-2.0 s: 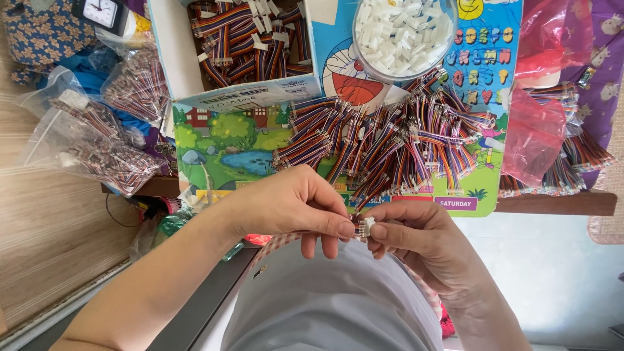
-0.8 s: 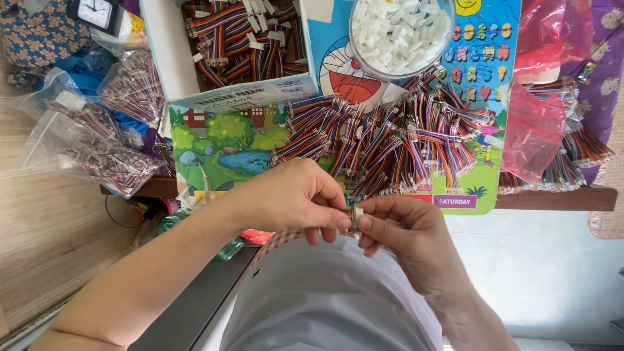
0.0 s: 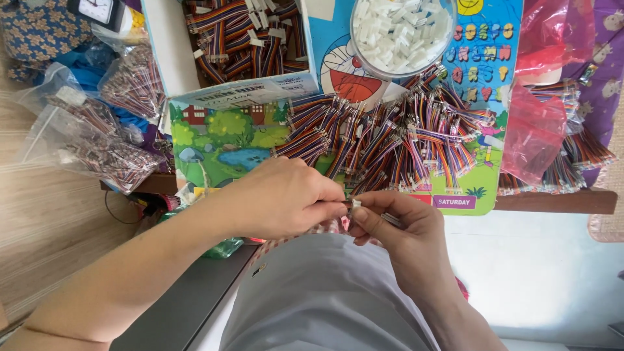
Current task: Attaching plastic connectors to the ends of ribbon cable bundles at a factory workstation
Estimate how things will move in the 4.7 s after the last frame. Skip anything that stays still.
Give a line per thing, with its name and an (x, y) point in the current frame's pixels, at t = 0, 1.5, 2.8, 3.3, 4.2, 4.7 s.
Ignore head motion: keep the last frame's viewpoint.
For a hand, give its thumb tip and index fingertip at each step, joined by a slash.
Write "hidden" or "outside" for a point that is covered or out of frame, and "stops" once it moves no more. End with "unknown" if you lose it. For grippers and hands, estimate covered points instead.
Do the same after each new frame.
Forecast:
multicolored ribbon cable: (333, 211) (347, 166) (348, 206) (346, 208) (338, 228) (329, 223)
white plastic connector: hidden hidden hidden (386, 192) (358, 223) (371, 219)
left hand: (343, 209)/(317, 217) (344, 173)/(344, 176) (377, 194)/(382, 198) (363, 214)/(367, 222) (355, 243)/(360, 247) (357, 227)/(354, 238)
right hand: (357, 213)/(352, 205) (345, 199)/(338, 206) (385, 177)/(376, 184) (382, 206)/(371, 170) (368, 227)/(354, 201) (379, 226)/(374, 214)

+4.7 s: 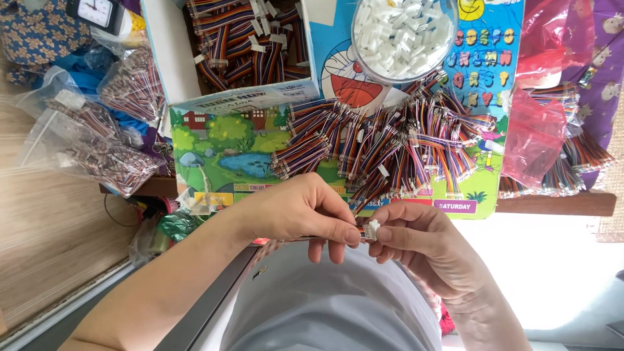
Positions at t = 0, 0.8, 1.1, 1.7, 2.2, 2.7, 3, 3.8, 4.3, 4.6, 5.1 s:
multicolored ribbon cable: (331, 234) (340, 231) (340, 231) (346, 226) (346, 217) (341, 211) (299, 117) hidden hidden hidden hidden
multicolored ribbon cable: hidden hidden hidden hidden hidden hidden hidden hidden hidden (343, 183) (361, 150)
white plastic connector: (372, 228) (368, 227) (361, 230) (371, 220) (368, 216) (362, 214) (314, 114) hidden hidden hidden hidden
handful of white plastic connectors: hidden hidden hidden hidden hidden hidden hidden hidden (419, 15) (435, 17) hidden
left hand: (359, 239)/(356, 250) (361, 235)/(355, 242) (355, 234)/(347, 242) (358, 216)/(351, 239) (359, 224)/(349, 242) (349, 216)/(331, 231) (287, 139)/(301, 139) (341, 171)/(345, 167) (356, 193)/(346, 207) (340, 195)/(339, 196) (359, 171)/(360, 166)
right hand: (381, 235)/(375, 224) (375, 236)/(371, 222) (364, 237)/(361, 226) (372, 230)/(369, 217) (368, 228)/(368, 214) (360, 223)/(359, 216) (392, 167)/(399, 183) (385, 27)/(386, 36) outside/(402, 5) outside (373, 190)/(361, 191)

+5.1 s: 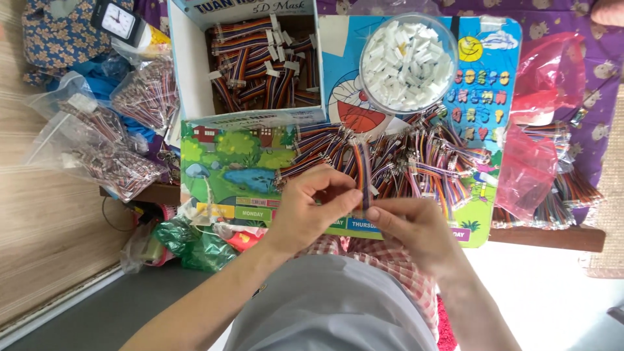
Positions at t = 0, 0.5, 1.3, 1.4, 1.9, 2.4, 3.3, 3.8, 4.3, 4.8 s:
multicolored ribbon cable: (362, 175) (361, 225) (357, 286) (351, 278) (352, 266) (344, 272) (332, 271) (331, 271) (333, 266) (332, 259)
handful of white plastic connectors: hidden hidden hidden hidden (412, 271) (400, 265) (416, 274) (413, 270) (409, 268) (398, 263)
white plastic connector: hidden hidden hidden hidden (391, 244) (372, 257) (372, 257) (370, 257) (366, 260) (359, 256)
left hand: (360, 195)/(361, 191) (375, 217)/(391, 211) (383, 285)/(385, 294) (388, 272)/(392, 280) (372, 274)/(368, 288) (364, 285)/(362, 295) (360, 273)/(354, 284) (359, 277)/(348, 290) (357, 273)/(350, 277) (352, 265)/(345, 273)
right hand: (371, 214)/(360, 214) (391, 244)/(380, 239) (391, 247)/(369, 243) (385, 241)/(373, 241) (394, 250)/(381, 239) (371, 256)/(363, 234) (381, 266)/(369, 247) (376, 266)/(368, 247) (374, 268)/(366, 251) (359, 260)/(359, 249)

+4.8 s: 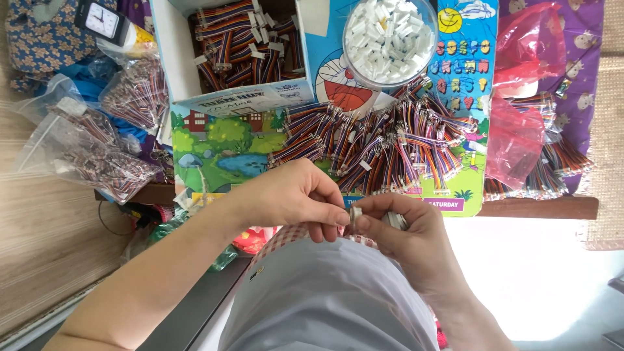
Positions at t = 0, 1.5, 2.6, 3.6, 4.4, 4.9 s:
handful of white plastic connectors: (395, 221) (390, 229) (392, 225) hidden hidden (388, 207)
multicolored ribbon cable: hidden hidden hidden (322, 167) (335, 219) (332, 189)
left hand: (349, 221)/(342, 231) (339, 219)/(324, 230) (285, 127)/(287, 132) (335, 187)/(342, 192) (358, 209)/(353, 223) (347, 186)/(350, 197)
right hand: (356, 221)/(355, 212) (353, 226)/(353, 217) (378, 189)/(364, 196) (331, 199)/(323, 198) (347, 184)/(341, 180) (368, 187)/(355, 173)

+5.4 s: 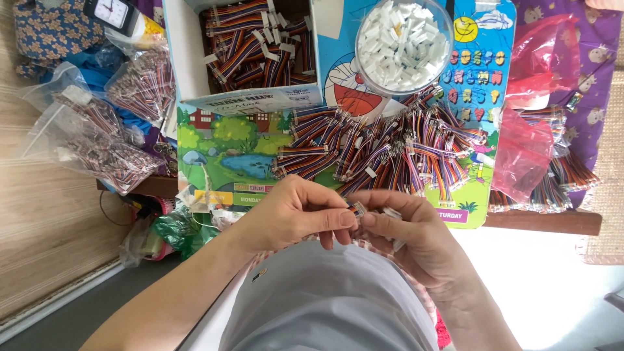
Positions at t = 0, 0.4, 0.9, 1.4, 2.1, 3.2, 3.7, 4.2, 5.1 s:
handful of white plastic connectors: (394, 226) (397, 232) (402, 232) (398, 226) (389, 220) (390, 212) (382, 212) (398, 219) hidden
multicolored ribbon cable: (336, 220) (337, 231) (324, 230) (311, 227) (328, 217) (331, 209) (329, 205) (217, 24) (217, 24)
white plastic connector: (360, 208) (356, 215) (360, 220) (357, 222) (352, 212) (353, 204) (350, 202) outside outside
left hand: (355, 221)/(354, 231) (356, 234)/(359, 243) (349, 232)/(340, 244) (346, 230)/(336, 241) (346, 222)/(339, 231) (346, 210)/(338, 226) (340, 206)/(320, 223) (281, 156)/(291, 148) (333, 189)/(336, 189)
right hand: (361, 220)/(352, 200) (365, 228)/(346, 207) (371, 224)/(359, 207) (365, 227)/(358, 212) (353, 219)/(353, 206) (352, 211)/(353, 200) (348, 210)/(348, 199) (388, 183)/(373, 177) (338, 188)/(328, 189)

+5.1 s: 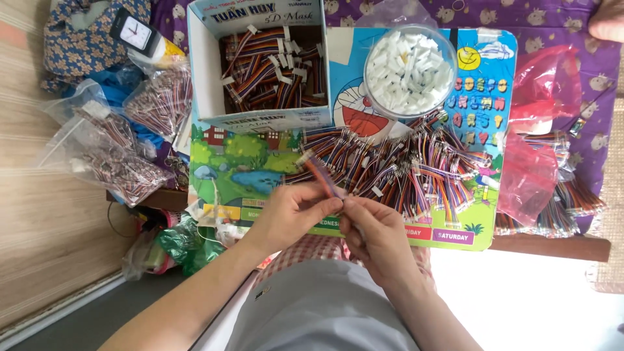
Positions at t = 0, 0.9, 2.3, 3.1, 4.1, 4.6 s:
handful of white plastic connectors: hidden hidden (400, 240) (389, 231) (391, 225) (392, 234)
multicolored ribbon cable: (323, 176) (335, 234) (334, 230) (332, 226) (343, 220) (345, 222)
white plastic connector: hidden hidden (370, 230) (362, 226) (364, 217) (364, 220)
left hand: (341, 205)/(344, 205) (366, 229)/(367, 236) (352, 233)/(348, 247) (349, 232)/(341, 246) (353, 221)/(349, 243) (351, 212)/(328, 232)
right hand: (346, 205)/(335, 205) (364, 205)/(354, 206) (377, 235)/(369, 220) (368, 235)/(363, 218) (366, 223)/(363, 216) (365, 225)/(364, 216)

